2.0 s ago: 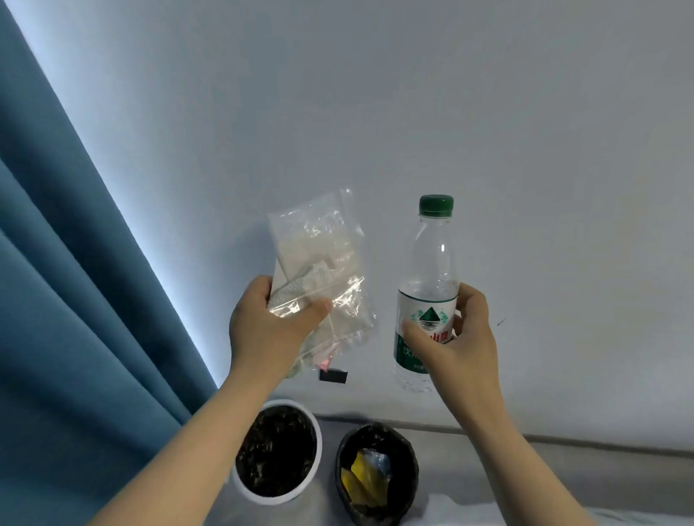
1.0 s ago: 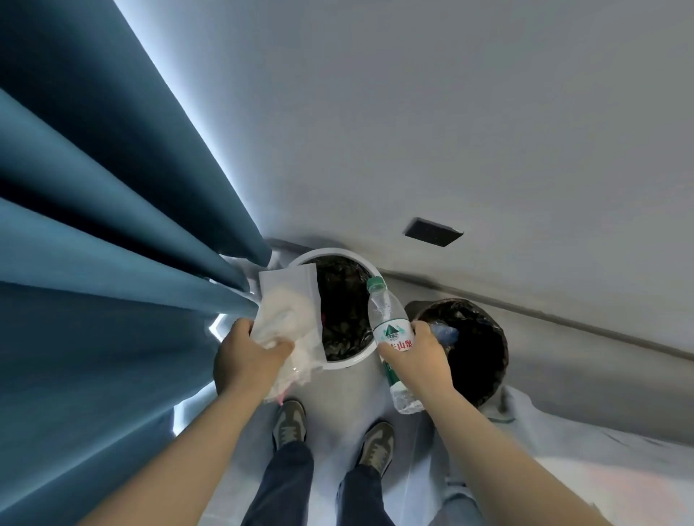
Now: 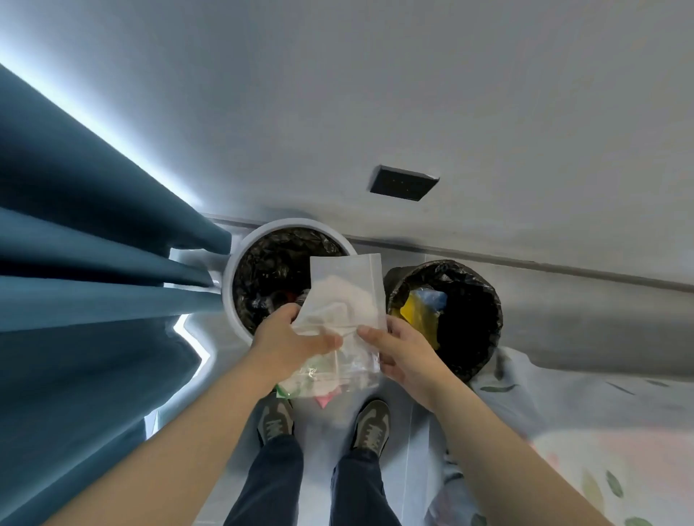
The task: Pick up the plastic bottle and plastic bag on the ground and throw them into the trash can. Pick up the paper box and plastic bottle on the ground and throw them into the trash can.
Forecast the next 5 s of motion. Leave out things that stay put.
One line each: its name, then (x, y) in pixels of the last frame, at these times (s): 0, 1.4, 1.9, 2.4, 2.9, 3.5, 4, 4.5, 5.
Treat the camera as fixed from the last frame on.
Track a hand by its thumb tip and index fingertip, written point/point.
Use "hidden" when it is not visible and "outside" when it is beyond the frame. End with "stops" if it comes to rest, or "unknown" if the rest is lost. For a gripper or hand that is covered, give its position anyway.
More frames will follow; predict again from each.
bundle of clear plastic bags with pink packaging: (339, 323) (430, 322) (430, 322) (430, 322) (430, 322) hidden hidden hidden hidden
left hand: (342, 339)/(320, 323) (403, 349)/(394, 330) (404, 352)/(401, 327) (403, 412)/(393, 384) unknown
right hand: (357, 330)/(360, 319) (463, 358)/(464, 342) (488, 372)/(483, 351) (593, 432)/(570, 395) unknown

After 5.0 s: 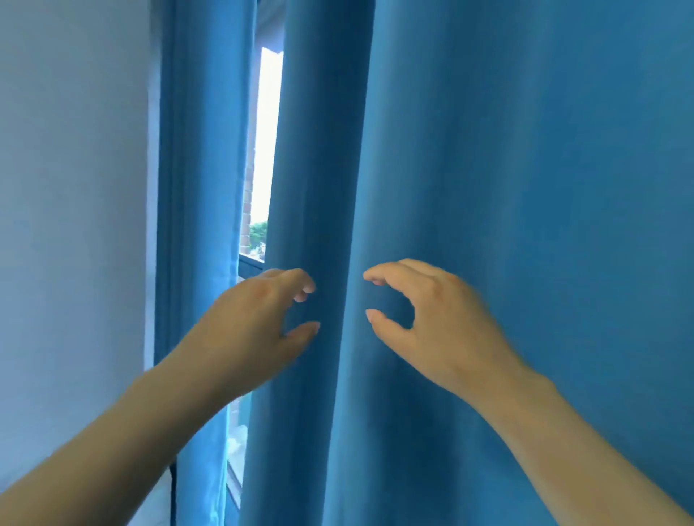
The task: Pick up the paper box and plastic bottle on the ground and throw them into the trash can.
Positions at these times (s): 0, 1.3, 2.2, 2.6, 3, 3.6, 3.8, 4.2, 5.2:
left hand: (319, 319)/(317, 288) (115, 449)/(114, 433) outside outside outside outside outside outside outside
right hand: (371, 307)/(364, 273) (170, 434)/(171, 417) outside outside outside outside outside outside outside

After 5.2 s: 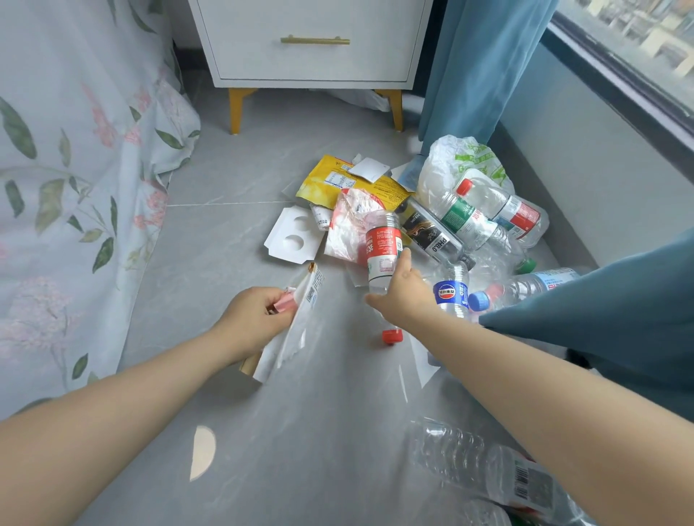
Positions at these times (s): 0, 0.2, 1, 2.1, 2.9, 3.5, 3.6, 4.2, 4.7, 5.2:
white wrapper and paper packaging: (288, 323) (291, 319) (312, 257) (315, 276) (295, 314) (319, 198) (323, 121) hidden hidden hidden
clear plastic bottle with red label and cap: (384, 273) (400, 297) (398, 316) (396, 313) (405, 315) (473, 188) (503, 122) hidden hidden hidden
left hand: (290, 308)/(272, 315) (296, 298)/(271, 309) (278, 239)/(278, 246) (310, 252)/(295, 250) (299, 280)/(294, 274) (320, 146)/(314, 135) (318, 59)/(312, 43) unknown
right hand: (366, 295)/(407, 248) (383, 320)/(413, 291) (383, 334)/(422, 296) (384, 331)/(418, 292) (392, 335)/(417, 315) (469, 218)/(505, 186) (492, 148)/(530, 129) unknown

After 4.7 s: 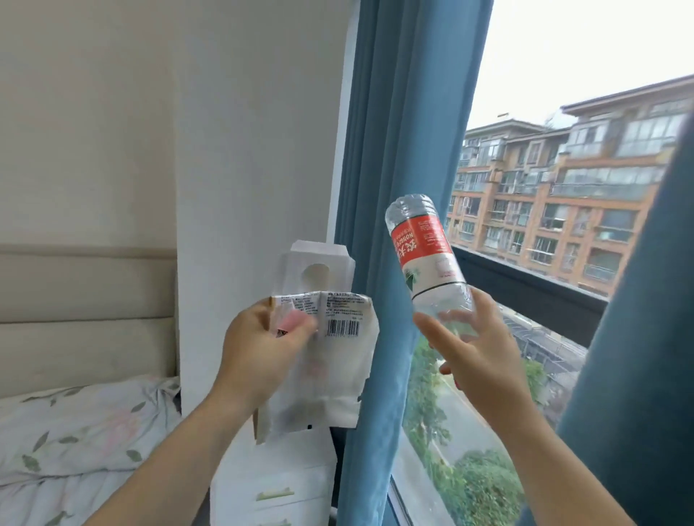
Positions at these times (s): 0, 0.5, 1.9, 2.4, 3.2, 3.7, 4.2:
white wrapper and paper packaging: (320, 352) (571, 331) hidden hidden hidden hidden hidden
clear plastic bottle with red label and cap: (436, 280) outside hidden hidden hidden hidden hidden
left hand: (311, 317)/(307, 327) (575, 268)/(565, 271) unknown
right hand: (420, 317)/(451, 283) outside unknown

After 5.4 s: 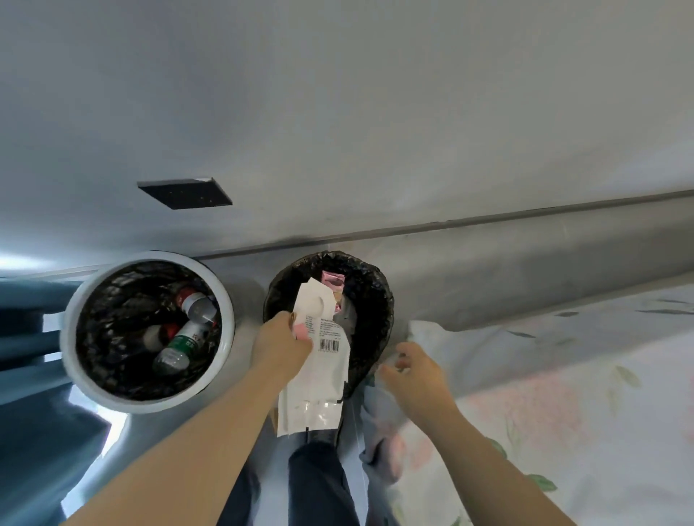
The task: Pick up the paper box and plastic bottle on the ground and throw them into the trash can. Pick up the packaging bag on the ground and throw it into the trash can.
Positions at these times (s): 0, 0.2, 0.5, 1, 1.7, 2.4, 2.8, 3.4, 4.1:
white wrapper and paper packaging: (316, 363) (332, 350) (334, 313) (336, 323) (336, 323) (336, 323) hidden hidden hidden
left hand: (305, 333)/(299, 325) (333, 323)/(317, 315) (337, 331)/(320, 313) (308, 355)/(304, 334) unknown
right hand: (385, 365)/(392, 352) (398, 360)/(405, 345) (400, 356)/(408, 338) (382, 353)/(389, 318) outside/(227, 470) unknown

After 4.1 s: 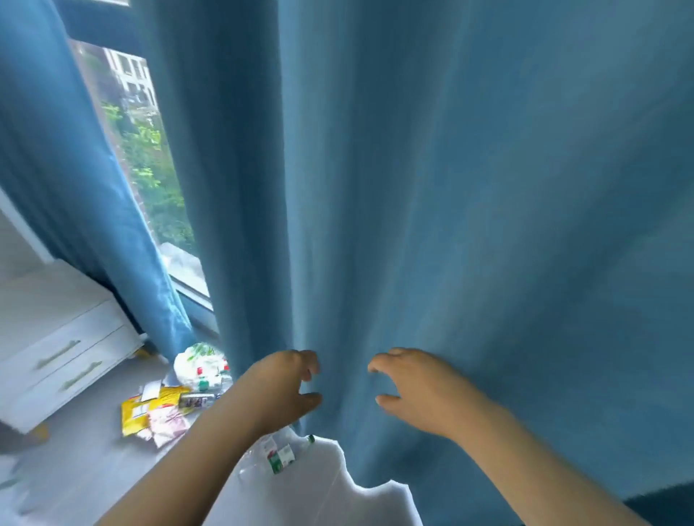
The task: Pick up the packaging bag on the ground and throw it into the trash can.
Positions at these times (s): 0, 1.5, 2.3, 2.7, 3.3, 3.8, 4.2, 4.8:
pink and red plastic packaging bag: (167, 425) (167, 425) (167, 425) (167, 425) (167, 425) (164, 436) (166, 452) (160, 462)
left hand: (324, 391)/(322, 368) (145, 405)/(138, 402) (168, 460)/(164, 457) (178, 459)/(174, 453) (174, 451)/(164, 438) (182, 465)/(167, 449) (181, 474)/(170, 471) (170, 472)/(158, 467)
right hand: (372, 384)/(362, 357) (193, 368)/(184, 368) (206, 423)/(202, 419) (217, 434)/(216, 433) (210, 431)/(205, 429) (200, 432)/(195, 427) (185, 430)/(176, 419) (166, 430)/(154, 413)

